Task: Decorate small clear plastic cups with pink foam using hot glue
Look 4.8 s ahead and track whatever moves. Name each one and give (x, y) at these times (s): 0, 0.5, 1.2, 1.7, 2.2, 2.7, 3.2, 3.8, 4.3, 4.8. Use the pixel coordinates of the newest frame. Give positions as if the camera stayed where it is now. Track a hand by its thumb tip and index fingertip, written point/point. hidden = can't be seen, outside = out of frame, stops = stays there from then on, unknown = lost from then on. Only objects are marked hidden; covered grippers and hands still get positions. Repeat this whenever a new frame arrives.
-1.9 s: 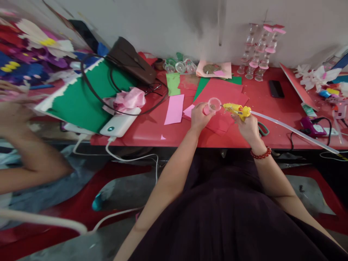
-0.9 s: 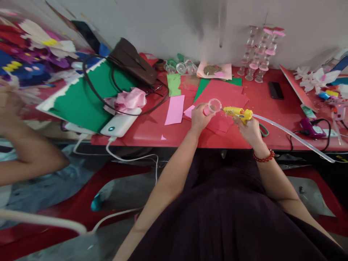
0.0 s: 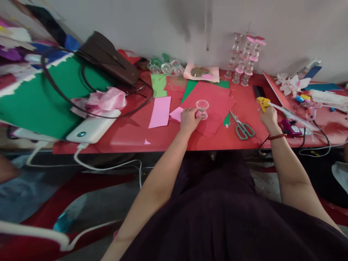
yellow hot glue gun: (263, 104) (255, 110) (256, 108) (258, 110) stops
pink foam square: (177, 114) (181, 113) (182, 114) (179, 115) (211, 100) (204, 104) (200, 103) stops
left hand: (203, 117)/(201, 112) (181, 113)/(181, 108) (181, 116)/(178, 111) (169, 112)/(170, 109) (192, 109)/(187, 102) (204, 115)/(193, 101) (204, 117)/(194, 101) (199, 115)/(195, 101) (199, 115)/(196, 102) (203, 116)/(196, 103)
right hand: (258, 111)/(259, 110) (257, 116)/(256, 113) (255, 110)/(264, 107) (215, 116)/(214, 116) (215, 100)/(217, 101) (208, 98)/(206, 99) (200, 103)/(199, 96) (197, 114)/(194, 102) (199, 114)/(195, 102) (197, 112)/(196, 96)

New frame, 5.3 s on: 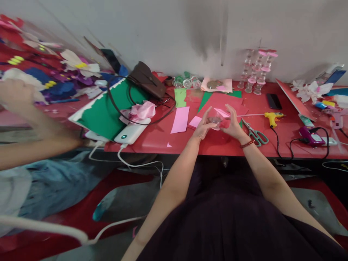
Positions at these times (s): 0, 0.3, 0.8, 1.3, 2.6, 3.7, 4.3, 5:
clear hourglass-shaped plastic cup: (217, 120) (216, 120) (221, 119) (220, 118) (222, 118) (224, 117) (221, 120) (219, 122)
pink foam square: (222, 113) (222, 117) (221, 112) (220, 111) (226, 112) (228, 108) (222, 112) (220, 114)
left hand: (216, 123)/(215, 108) (219, 124)/(213, 107) (219, 129)/(217, 109) (221, 128)/(214, 110) (220, 123)/(217, 122) (215, 120)/(216, 121) (219, 130)/(216, 107) (219, 132)/(215, 112)
right hand: (219, 126)/(224, 104) (214, 130)/(221, 110) (219, 130)/(224, 112) (216, 129)/(223, 109) (216, 127)/(227, 109) (218, 123)/(229, 105) (216, 131)/(223, 111) (217, 132)/(220, 115)

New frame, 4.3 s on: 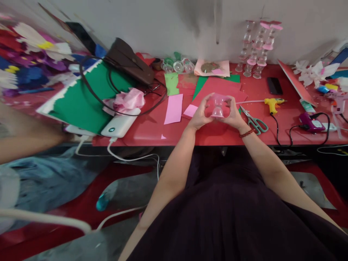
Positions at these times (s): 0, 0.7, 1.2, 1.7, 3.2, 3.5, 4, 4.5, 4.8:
clear hourglass-shaped plastic cup: (218, 108) (216, 111) (217, 112) (218, 114) (215, 116) stops
pink foam square: (220, 99) (217, 102) (217, 102) (217, 103) stops
left hand: (217, 119)/(212, 94) (216, 121)/(211, 99) (215, 123)/(213, 99) (209, 104)/(210, 102) (212, 107)/(212, 106) stops
right hand: (214, 120)/(220, 97) (214, 122)/(217, 103) (223, 105)/(221, 104) (223, 106)/(222, 107) (222, 109)/(220, 108) stops

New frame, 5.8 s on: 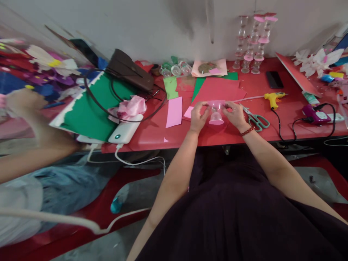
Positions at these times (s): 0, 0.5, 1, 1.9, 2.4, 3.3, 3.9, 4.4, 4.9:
clear hourglass-shaped plastic cup: (216, 114) (215, 114) (214, 113) (217, 113) (215, 108) (211, 102) (214, 99) (210, 101) (212, 100)
pink foam square: (216, 104) (216, 103) (215, 104) (217, 103) (210, 99) (203, 97) (206, 92) (200, 97) (204, 96)
left hand: (209, 107)/(209, 106) (209, 107)/(210, 106) (209, 106)/(210, 105) (209, 105)/(211, 103) (203, 103)/(205, 102) (199, 103)/(200, 101) (213, 100)/(211, 99) (212, 100)/(209, 100) (214, 101)/(215, 101)
right hand: (222, 108)/(220, 109) (222, 107)/(221, 109) (222, 107)/(220, 107) (224, 105)/(219, 103) (224, 102)/(224, 94) (211, 110)/(216, 96) (220, 94)/(221, 97) (217, 99)/(217, 97) (215, 105)/(216, 98)

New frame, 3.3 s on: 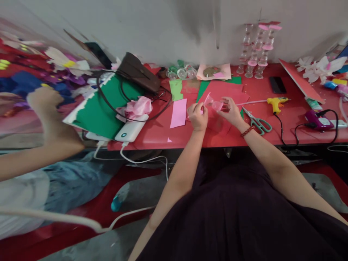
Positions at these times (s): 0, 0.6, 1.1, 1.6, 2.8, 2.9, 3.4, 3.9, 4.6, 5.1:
clear hourglass-shaped plastic cup: (214, 105) (217, 102) (213, 104) (215, 102) (212, 91) (209, 93) (206, 96) (214, 98) (217, 102) (217, 101)
pink foam square: (207, 100) (210, 95) (204, 100) (208, 98) (212, 101) (211, 102) (210, 103) (214, 106) (217, 109) (218, 109)
left hand: (203, 106)/(204, 103) (216, 103)/(214, 102) (216, 102)/(213, 102) (217, 104)/(218, 104) (194, 96)/(207, 98) (193, 98)/(206, 97) (204, 100)/(203, 99) (211, 105)/(210, 99) (217, 99)/(216, 93) (216, 99)/(216, 96)
right hand: (214, 112)/(219, 99) (224, 97)/(224, 101) (220, 102)/(220, 100) (219, 107)/(219, 101) (205, 88)/(206, 85) (204, 94)/(205, 87) (208, 93)/(205, 83) (217, 102)/(220, 104) (220, 105)/(223, 107) (221, 105)/(223, 107)

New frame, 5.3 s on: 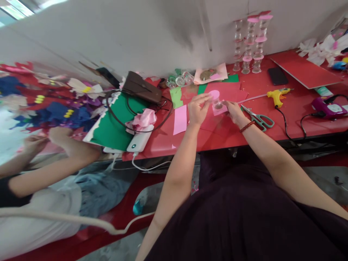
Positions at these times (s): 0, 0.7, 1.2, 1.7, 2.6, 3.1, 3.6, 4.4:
clear hourglass-shaped plastic cup: (216, 101) (216, 101) (216, 102) (215, 102) (210, 106) (211, 104) (211, 105) (214, 107)
yellow hot glue gun: (276, 96) (276, 96) (276, 96) (276, 96) (276, 93) (276, 91) (264, 96) (235, 107)
left hand: (213, 99)/(212, 97) (213, 100)/(212, 97) (213, 101)/(213, 100) (209, 100)/(210, 101) (208, 104)/(209, 104) (210, 103)/(211, 103) (210, 104)/(211, 104) (212, 106)/(213, 105)
right hand: (220, 101)/(221, 105) (222, 101)/(218, 108) (221, 104)/(218, 108) (221, 104)/(218, 109) (271, 101)/(281, 93) (276, 98)/(278, 98) unknown

